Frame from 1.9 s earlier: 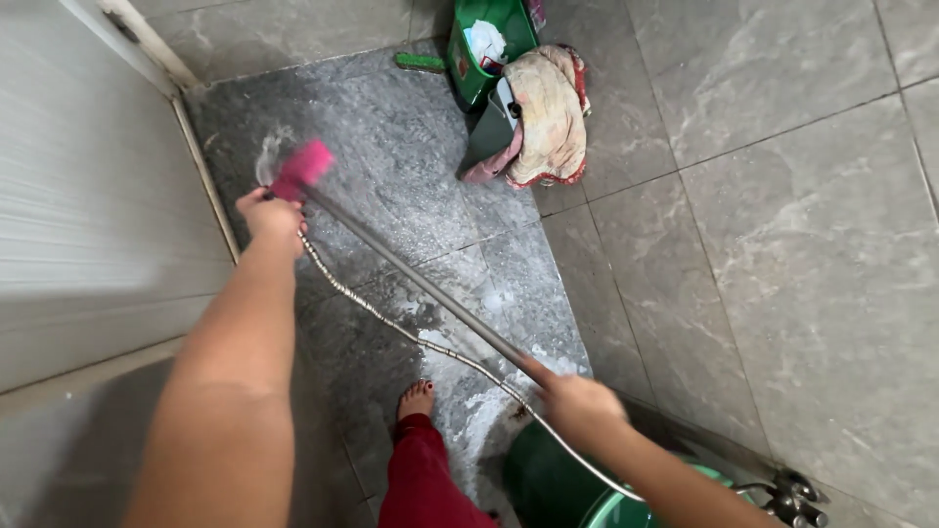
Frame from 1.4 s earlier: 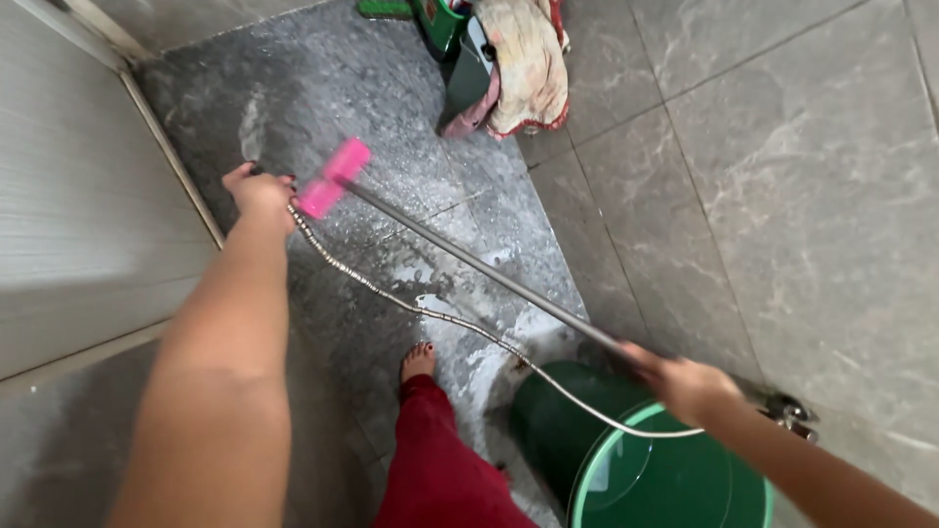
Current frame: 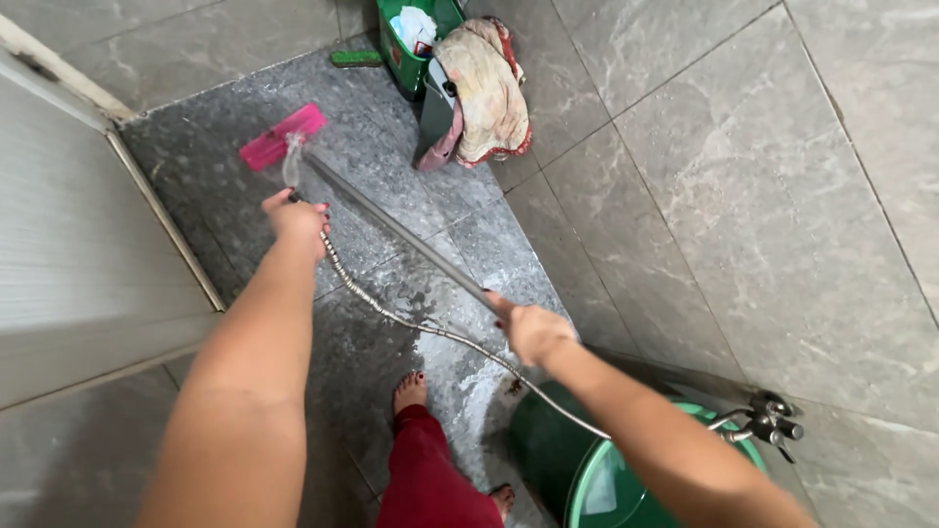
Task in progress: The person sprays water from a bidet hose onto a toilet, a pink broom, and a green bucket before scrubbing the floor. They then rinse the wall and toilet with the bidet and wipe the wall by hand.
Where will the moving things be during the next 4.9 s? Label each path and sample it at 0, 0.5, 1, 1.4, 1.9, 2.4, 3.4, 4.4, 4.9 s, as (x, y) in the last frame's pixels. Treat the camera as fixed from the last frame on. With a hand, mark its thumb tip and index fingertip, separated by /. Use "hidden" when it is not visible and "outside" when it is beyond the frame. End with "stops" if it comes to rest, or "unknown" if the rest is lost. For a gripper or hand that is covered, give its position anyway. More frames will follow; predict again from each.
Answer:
pink broom with long grey handle: (283, 138) (332, 190) (293, 163) (321, 179) (304, 162) (336, 143) (286, 119) (230, 196) (193, 178)
bidet sprayer with metal hose: (310, 213) (299, 224) (291, 217) (299, 220) (318, 216) (356, 218) (323, 209) (253, 248) (258, 243)
left hand: (314, 211)/(290, 191) (300, 219)/(280, 202) (299, 214)/(271, 195) (303, 216)/(277, 200) (328, 212)/(302, 195) (367, 217)/(342, 195) (334, 210)/(303, 190) (253, 247)/(229, 230) (258, 240)/(235, 228)
right hand: (501, 324)/(493, 292) (602, 403)/(584, 366) (563, 349)/(546, 325) (589, 380)/(570, 347) (573, 359)/(550, 325) (543, 350)/(528, 317) (490, 309)/(476, 278) (531, 352)/(505, 318) (468, 329)/(449, 301)

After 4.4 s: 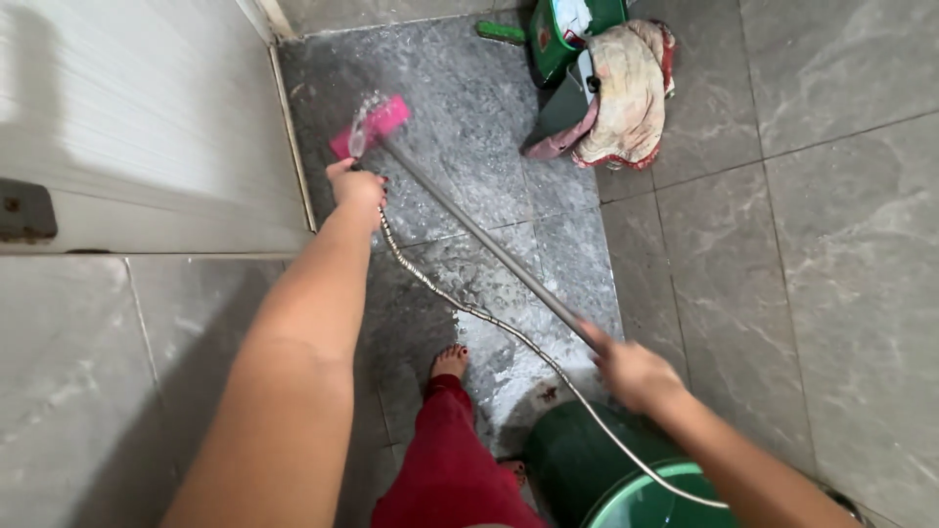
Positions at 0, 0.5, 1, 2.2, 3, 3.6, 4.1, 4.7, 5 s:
pink broom with long grey handle: (371, 128) (348, 101) (417, 157) (440, 112) (499, 102) (551, 210) (621, 256) (683, 318) (684, 320)
bidet sprayer with metal hose: (367, 182) (371, 179) (378, 178) (464, 209) (467, 183) (506, 233) (563, 262) (588, 288) (587, 287)
left hand: (368, 181)/(352, 159) (372, 176)/(356, 160) (385, 178)/(367, 156) (469, 218)/(457, 186) (470, 185)/(463, 159) (516, 239)/(507, 211) (570, 271)/(575, 248) (589, 294)/(601, 275) (590, 296)/(602, 272)
right hand: (600, 363)/(582, 321) (545, 319)/(533, 287) (647, 406)/(638, 366) (587, 337)/(575, 308) (636, 344)/(628, 318) outside/(721, 492) (745, 526)/(733, 489) outside/(749, 514) outside/(735, 507)

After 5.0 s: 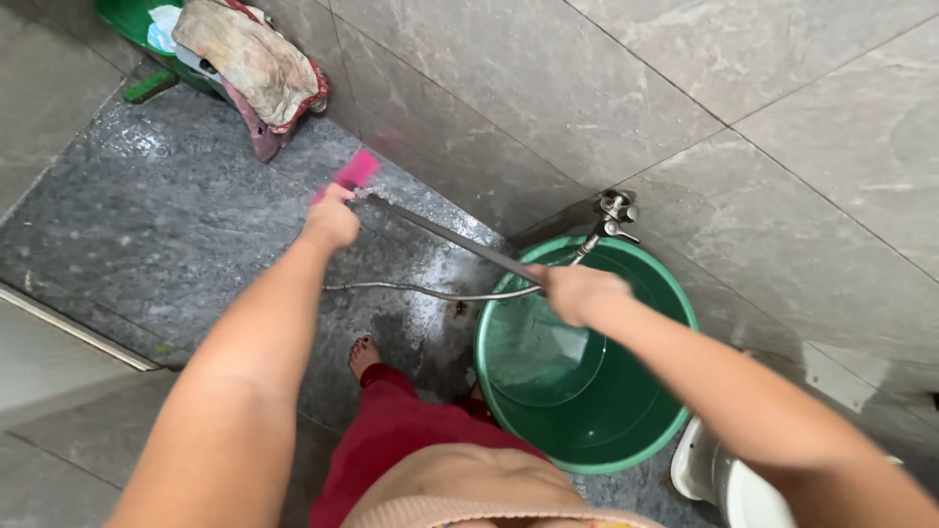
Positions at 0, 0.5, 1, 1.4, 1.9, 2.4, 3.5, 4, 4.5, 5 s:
pink broom with long grey handle: (351, 177) (337, 218) (201, 294) outside outside (161, 241) outside (3, 212) outside outside
bidet sprayer with metal hose: (342, 214) (325, 231) (244, 319) (168, 370) (92, 322) (94, 285) outside outside outside (17, 239)
left hand: (349, 219)/(344, 194) (336, 238)/(326, 214) (256, 319)/(226, 307) (168, 364)/(141, 363) (101, 323)/(67, 315) (94, 289)/(72, 279) outside outside outside (24, 239)/outside
right hand: (560, 293)/(530, 267) (562, 306)/(535, 284) (468, 311)/(443, 291) (299, 308)/(274, 299) (199, 257)/(188, 244) (500, 249)/(480, 225) (246, 256)/(234, 238) (340, 266)/(323, 249) (256, 195)/(240, 180) (270, 240)/(251, 225)

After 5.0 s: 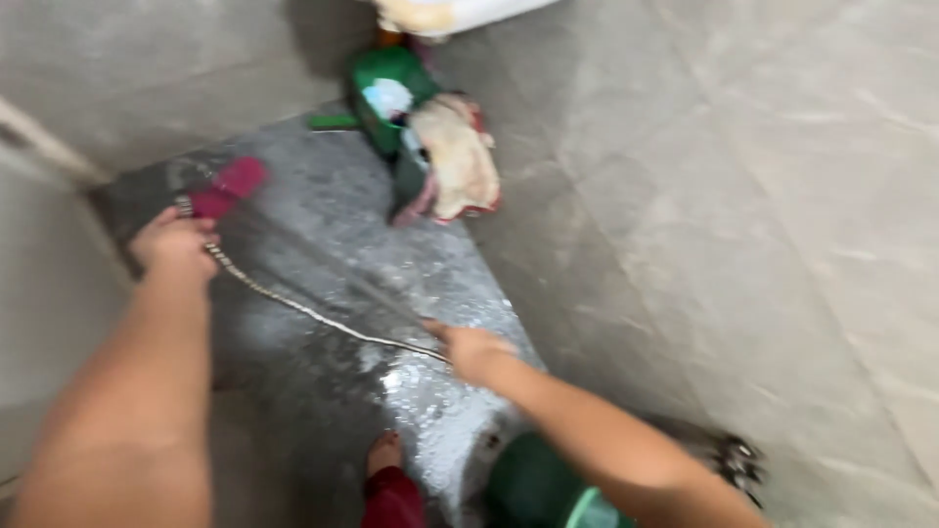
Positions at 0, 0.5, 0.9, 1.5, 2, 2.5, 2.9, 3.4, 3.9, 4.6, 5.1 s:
pink broom with long grey handle: (227, 191) (275, 215) (167, 193) (207, 201) (159, 192) (201, 184) (237, 190) (188, 165) (247, 191) (276, 191) (254, 165)
bidet sprayer with metal hose: (189, 220) (243, 213) (240, 220) (186, 203) (188, 212) (227, 210) (230, 218) (235, 229) (224, 215) (215, 241) (242, 242)
left hand: (197, 224)/(174, 210) (247, 215)/(234, 202) (251, 223)/(242, 211) (200, 207)/(182, 197) (199, 217)/(181, 207) (239, 215)/(221, 204) (241, 222)/(226, 207) (245, 233)/(229, 221) (236, 221)/(225, 207) (228, 247)/(212, 232) (253, 250)/(241, 235)
right hand: (446, 350)/(427, 323) (526, 369)/(499, 338) (415, 351)/(398, 320) (482, 373)/(464, 347) (449, 344)/(418, 317) (453, 327)/(459, 330) (491, 331)/(495, 337) (426, 325)/(410, 302) (504, 353)/(490, 330) (540, 352)/(527, 328) (476, 325)/(464, 308)

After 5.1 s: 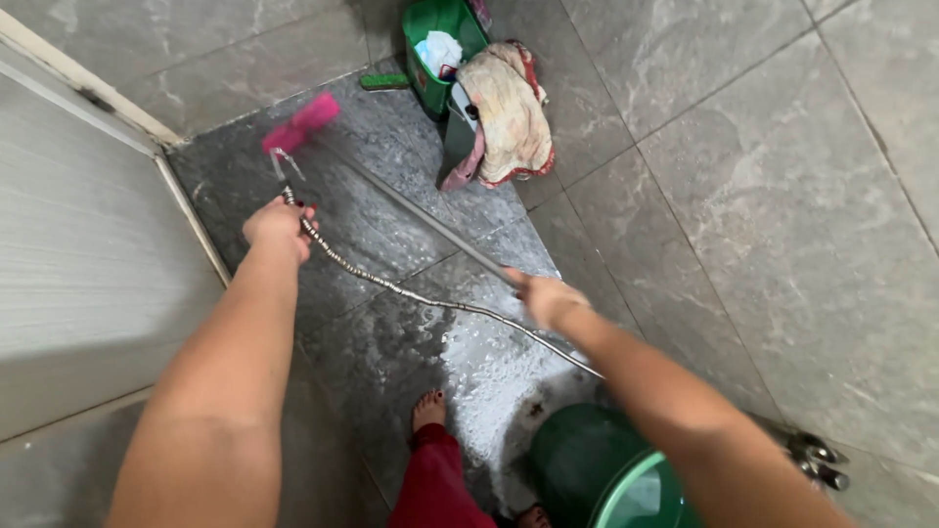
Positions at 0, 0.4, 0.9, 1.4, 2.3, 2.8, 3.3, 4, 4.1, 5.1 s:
pink broom with long grey handle: (301, 126) (316, 162) (290, 195) (260, 196) (332, 222) (251, 174) (367, 256) (227, 171) (219, 169) (321, 242)
bidet sprayer with metal hose: (293, 204) (304, 219) (281, 234) (300, 248) (380, 266) (309, 246) (362, 264) (302, 260) (298, 263) (370, 275)
left hand: (303, 212)/(293, 196) (313, 224)/(303, 210) (291, 240)/(280, 226) (308, 253)/(296, 238) (394, 273)/(385, 257) (319, 251)/(306, 238) (374, 272)/(365, 257) (316, 266)/(301, 253) (310, 270)/(294, 258) (385, 283)/(377, 265)
right hand: (519, 295)/(507, 276) (572, 294)/(588, 299) (566, 324)/(555, 316) (487, 337)/(474, 315) (535, 372)/(520, 340) (477, 307)/(458, 281) (619, 382)/(600, 352) (459, 297)/(438, 267) (445, 296)/(428, 264) (537, 364)/(524, 337)

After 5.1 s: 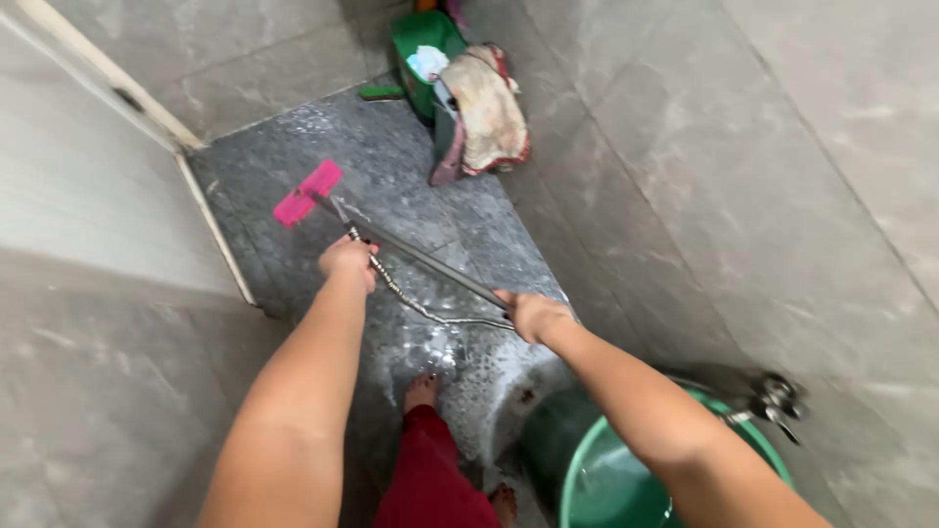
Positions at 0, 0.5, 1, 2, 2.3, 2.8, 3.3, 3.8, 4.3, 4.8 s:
pink broom with long grey handle: (308, 194) (245, 128) (349, 225) (232, 160) (321, 238) (408, 237) (338, 129) (456, 263) (441, 275) (395, 306)
bidet sprayer with metal hose: (357, 239) (311, 229) (375, 240) (303, 251) (365, 265) (440, 281) (358, 240) (430, 271) (413, 309) (399, 323)
left hand: (370, 247)/(363, 231) (324, 237)/(314, 226) (385, 246)/(382, 232) (311, 257)/(301, 246) (372, 274)/(365, 260) (445, 290)/(439, 276) (362, 247)/(357, 236) (432, 276)/(440, 267) (412, 311)/(420, 305) (402, 321)/(407, 313)
right hand: (506, 312)/(496, 290) (426, 259)/(416, 235) (599, 360)/(582, 333) (444, 274)/(430, 254) (578, 335)/(562, 314) (664, 390)/(649, 365) (488, 268)/(482, 244) (687, 423)/(670, 392) (615, 402)/(601, 375) (628, 406)/(605, 380)

